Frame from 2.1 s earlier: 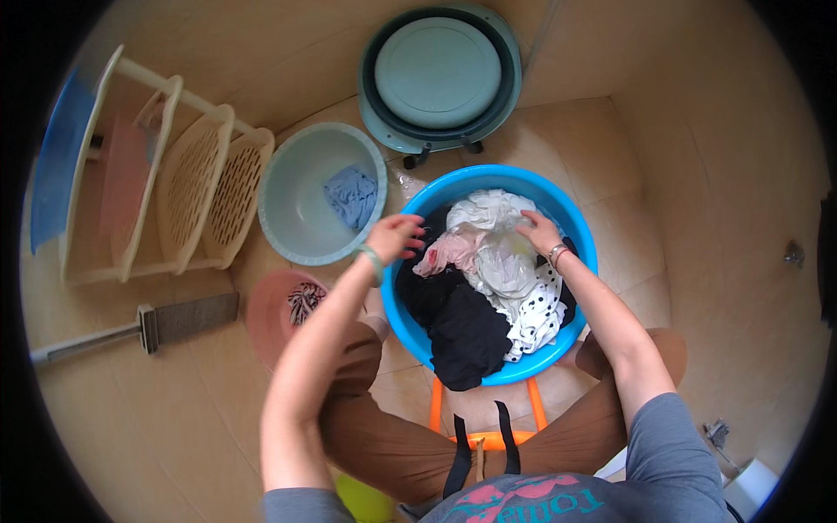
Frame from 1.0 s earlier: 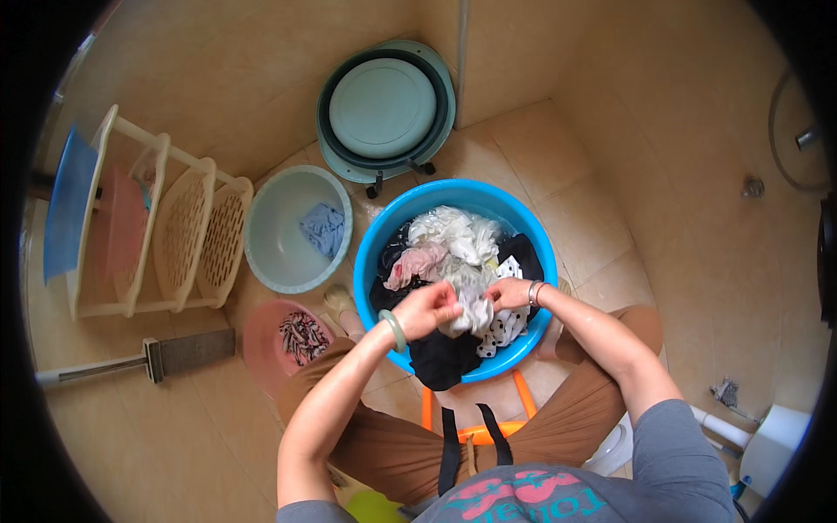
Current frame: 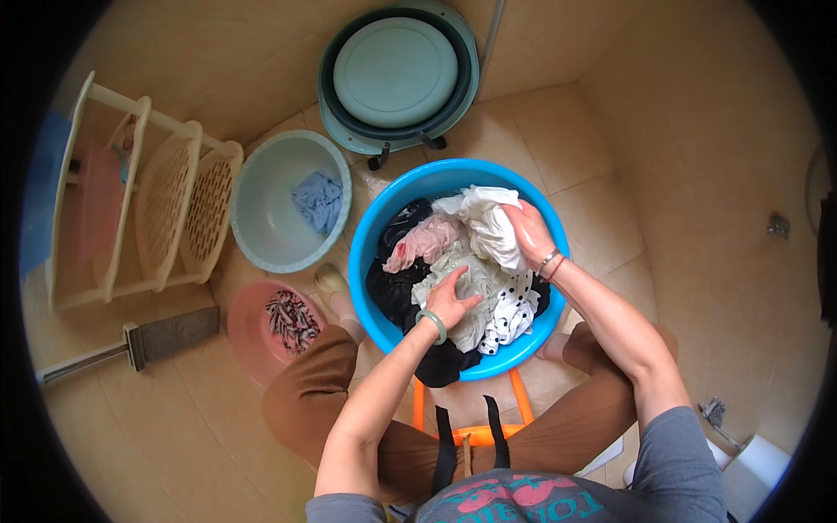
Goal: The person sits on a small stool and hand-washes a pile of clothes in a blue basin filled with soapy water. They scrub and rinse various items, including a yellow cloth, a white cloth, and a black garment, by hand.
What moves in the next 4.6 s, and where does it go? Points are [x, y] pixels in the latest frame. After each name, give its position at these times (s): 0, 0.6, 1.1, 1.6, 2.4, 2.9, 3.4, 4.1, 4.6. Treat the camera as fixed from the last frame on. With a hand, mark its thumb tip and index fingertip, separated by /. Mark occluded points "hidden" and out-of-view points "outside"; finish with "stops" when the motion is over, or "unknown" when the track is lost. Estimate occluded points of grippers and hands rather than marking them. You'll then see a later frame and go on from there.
white garment with yellow trim: [489, 222] [513, 242] [476, 263] [488, 245] [498, 246] [459, 262] [492, 251] [480, 258] [482, 255]
left hand: [480, 299]/[465, 268] [485, 285]/[487, 276] [446, 253]/[460, 252] [423, 255]/[424, 251] [448, 264]/[443, 237] [373, 238]/[384, 242] [434, 288]/[444, 273] [435, 230]/[462, 224] [442, 232]/[453, 240]
right hand: [503, 203]/[493, 205] [539, 205]/[507, 207] [478, 306]/[480, 281] [570, 203]/[547, 211] [531, 235]/[534, 235] [534, 257]/[530, 211] [545, 220]/[548, 219] [450, 310]/[448, 283] [450, 249]/[452, 254]

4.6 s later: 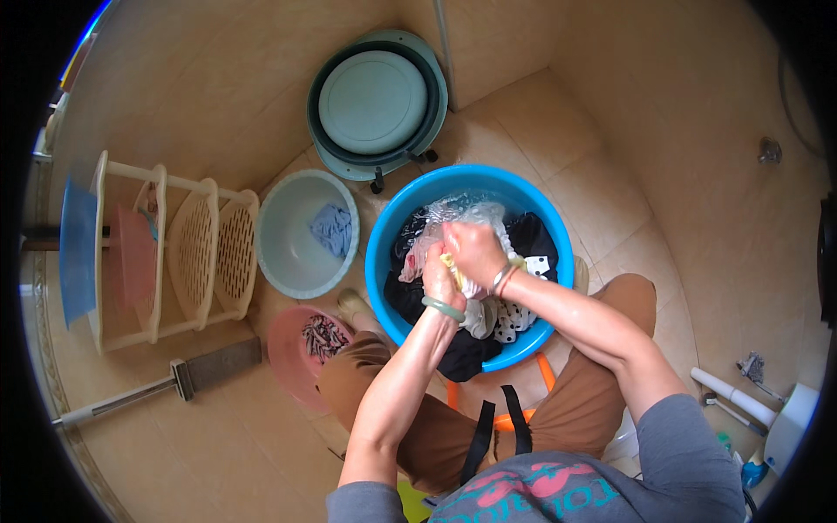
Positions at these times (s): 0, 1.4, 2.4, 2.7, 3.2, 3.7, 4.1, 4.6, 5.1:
white garment with yellow trim: [473, 248] [459, 248] [431, 252] [425, 254] [457, 245] [446, 253] [462, 234] [464, 259] [472, 263]
left hand: [435, 236]/[446, 241] [416, 238]/[421, 252] [363, 229]/[378, 208] [374, 231]/[370, 209] [416, 264]/[419, 251] [402, 222]/[419, 205] [413, 223]/[440, 229] [428, 228]/[442, 239] [444, 231]/[458, 245]
right hand: [438, 248]/[442, 252] [420, 277]/[430, 276] [464, 253]/[461, 243] [456, 245]/[458, 240] [489, 230]/[489, 215] [443, 289]/[410, 253] [431, 254]/[434, 252] [439, 237]/[447, 240] [454, 228]/[463, 229]

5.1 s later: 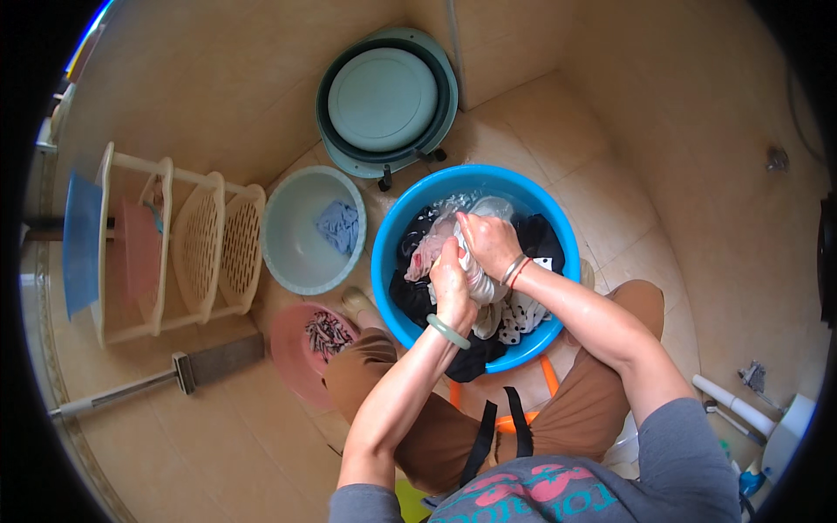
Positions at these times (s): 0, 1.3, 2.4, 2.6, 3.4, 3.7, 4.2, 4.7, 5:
white garment with yellow trim: [476, 261] [428, 253] [452, 252] [443, 246] [474, 255] [477, 276] [472, 275] [479, 273] [461, 257]
left hand: [449, 229]/[463, 244] [385, 251]/[386, 230] [411, 258]/[407, 238] [388, 235]/[403, 219] [432, 233]/[443, 241] [450, 239]/[464, 238] [451, 241]/[464, 247] [450, 245]/[454, 244] [464, 276]/[460, 255]
right hand: [459, 226]/[468, 227] [488, 218]/[488, 218] [494, 258]/[498, 240] [460, 269]/[444, 225] [434, 271]/[442, 269] [463, 223]/[468, 229] [461, 226]/[469, 232] [472, 221]/[482, 229] [472, 256]/[459, 240]

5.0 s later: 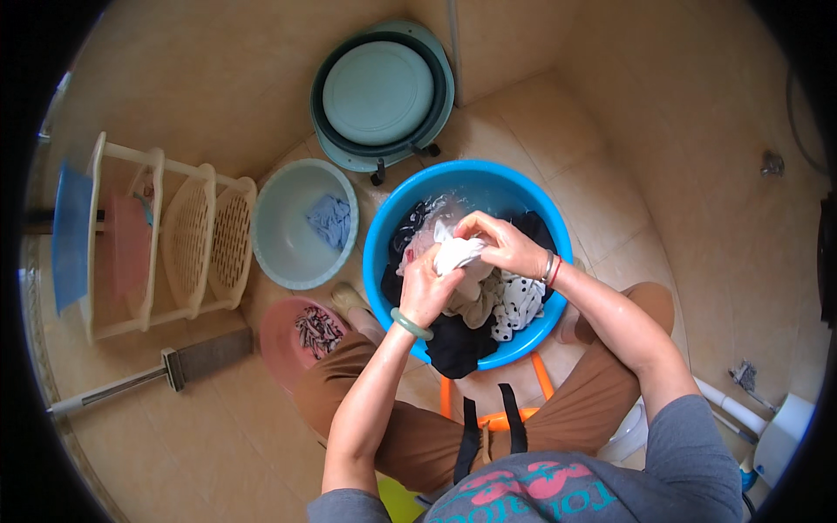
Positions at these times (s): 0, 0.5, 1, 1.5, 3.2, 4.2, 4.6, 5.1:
white garment with yellow trim: [459, 255] [442, 244] [454, 253] [447, 248] [452, 243] [455, 249] [446, 240] [441, 241]
left hand: [462, 274]/[458, 253] [408, 248]/[412, 234] [429, 226]/[445, 222] [431, 241]/[441, 240] [446, 238]/[464, 228] [454, 239]/[468, 234] [452, 227]/[463, 219] [447, 244]/[454, 238]
right hand: [471, 254]/[458, 238] [485, 246]/[485, 226] [425, 330]/[420, 305] [442, 260]/[450, 266] [459, 229]/[465, 237] [483, 220]/[484, 235] [433, 310]/[441, 307] [451, 251]/[456, 252]

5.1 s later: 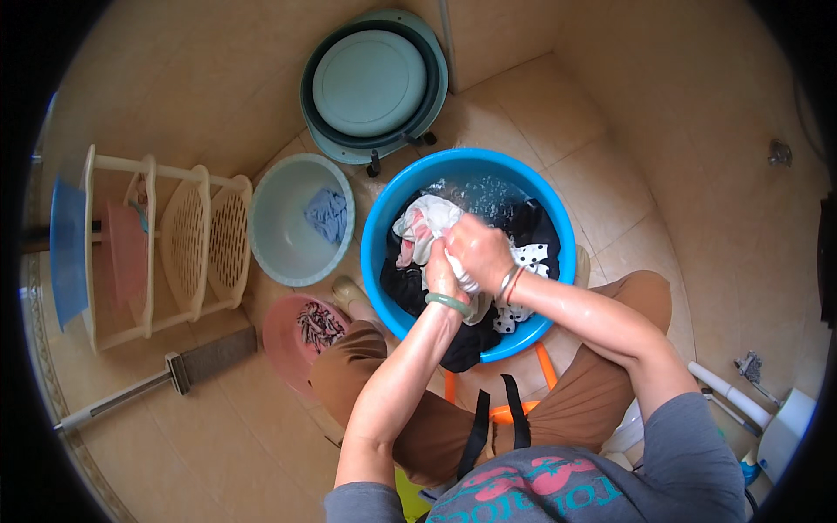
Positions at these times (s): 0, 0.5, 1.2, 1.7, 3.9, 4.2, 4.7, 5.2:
white garment with yellow trim: [438, 233] [440, 227] [442, 225] [430, 228] [454, 231] [439, 225] [390, 229] [449, 242]
left hand: [444, 236]/[452, 229] [434, 237]/[448, 241] [447, 224]/[458, 222] [360, 218]/[378, 208] [430, 228]/[437, 222] [457, 259]/[442, 228] [344, 244]/[344, 203] [397, 219]/[442, 210]
right hand: [449, 244]/[454, 244] [433, 274]/[442, 276] [465, 230]/[452, 220] [486, 188]/[490, 188] [446, 228]/[456, 236] [438, 234]/[449, 240] [466, 220]/[461, 201] [433, 292]/[417, 272]

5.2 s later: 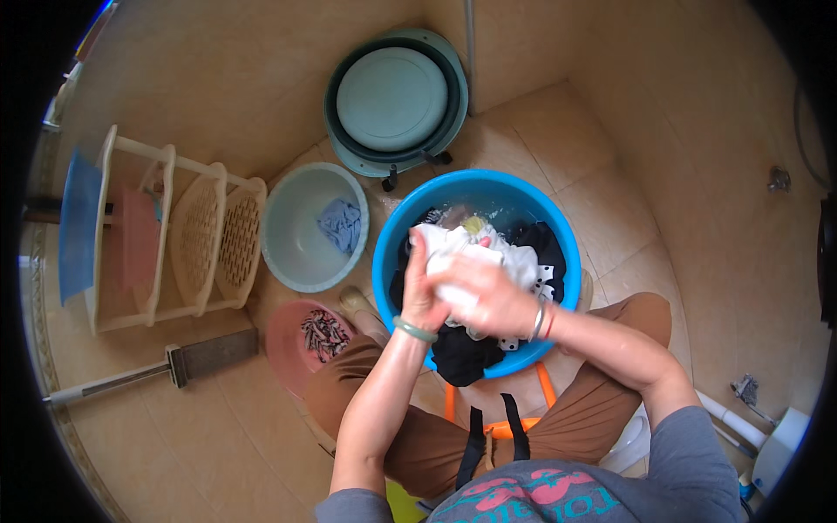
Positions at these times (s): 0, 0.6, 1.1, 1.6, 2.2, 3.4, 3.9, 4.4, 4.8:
white garment with yellow trim: [464, 256] [473, 247] [478, 268] [461, 249] [465, 239] [463, 244] [462, 245] [461, 247] [462, 239]
left hand: [417, 232]/[458, 227] [435, 238]/[451, 235] [441, 242]/[473, 233] [387, 233]/[405, 219] [470, 254]/[464, 238] [444, 238]/[467, 233] [445, 262]/[452, 256] [467, 245]/[456, 239] [458, 230]/[458, 230]
right hand: [447, 303]/[433, 283] [430, 294]/[429, 286] [505, 174]/[478, 170] [539, 209]/[514, 227] [480, 244]/[478, 226] [440, 314]/[433, 304] [448, 245]/[449, 247] [482, 255]/[486, 237] [475, 233]/[479, 224]

